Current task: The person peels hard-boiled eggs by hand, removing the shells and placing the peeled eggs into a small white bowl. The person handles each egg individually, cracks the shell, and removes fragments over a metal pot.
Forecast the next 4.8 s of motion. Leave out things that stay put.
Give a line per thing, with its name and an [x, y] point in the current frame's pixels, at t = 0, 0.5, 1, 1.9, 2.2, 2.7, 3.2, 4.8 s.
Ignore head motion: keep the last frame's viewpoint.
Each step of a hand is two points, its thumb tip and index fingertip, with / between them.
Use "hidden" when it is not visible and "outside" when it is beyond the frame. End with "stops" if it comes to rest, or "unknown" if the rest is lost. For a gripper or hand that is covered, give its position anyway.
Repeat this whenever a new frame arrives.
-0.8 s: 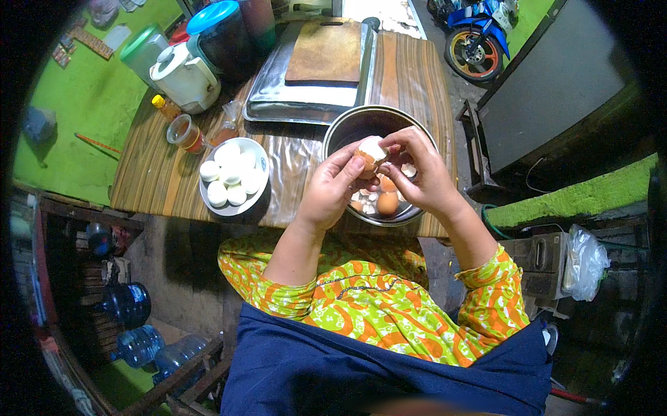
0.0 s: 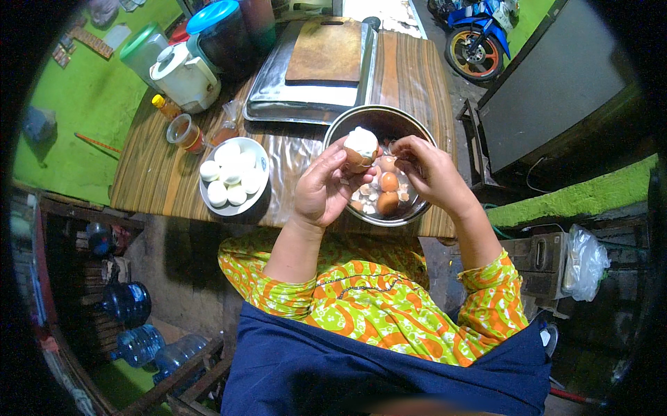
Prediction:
hard-boiled egg, white under brown shell: [360, 149] [374, 154] [368, 150] stops
left hand: [343, 153]/[361, 136] [357, 153]/[378, 152] [355, 152]/[367, 144] [352, 154]/[363, 131] [373, 165]/[369, 135] [370, 162]/[368, 139] [370, 163]/[367, 137] [376, 172]/[363, 133]
right hand: [399, 168]/[394, 150] [391, 166]/[393, 152] [394, 158]/[395, 146] [398, 162]/[395, 138] [387, 166]/[387, 142] [384, 169]/[385, 151] [383, 166]/[388, 151] [388, 159]/[387, 150]

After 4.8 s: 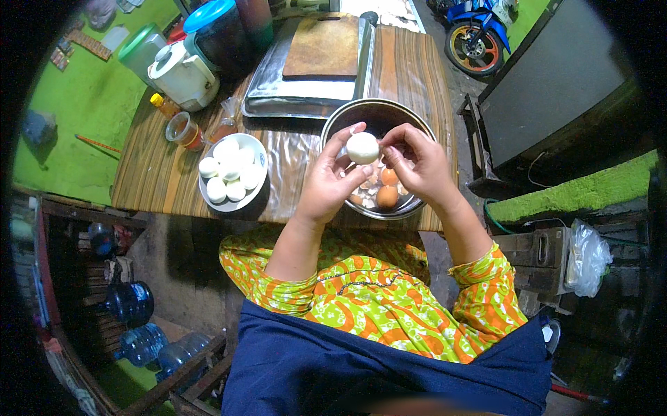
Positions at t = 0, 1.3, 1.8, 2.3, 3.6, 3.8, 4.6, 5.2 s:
hard-boiled egg, white under brown shell: [363, 148] [360, 159] [355, 155] [363, 160] [230, 151] stops
brown unpeeled egg: [387, 197] [387, 197] [387, 197] [387, 197] [388, 196] [388, 195] [479, 124] [472, 185]
left hand: [374, 166]/[361, 127] [370, 164]/[357, 144] [360, 169]/[354, 136] [368, 178]/[364, 136] [238, 153]/[230, 140] [238, 153]/[232, 142] [294, 152]/[294, 137] [288, 150]/[289, 137]
right hand: [386, 152]/[386, 144] [387, 164]/[370, 141] [413, 145]/[400, 122] [385, 161]/[389, 152] [392, 195]/[387, 188] [386, 210]/[388, 198] [480, 122]/[477, 112] [472, 182]/[480, 177]

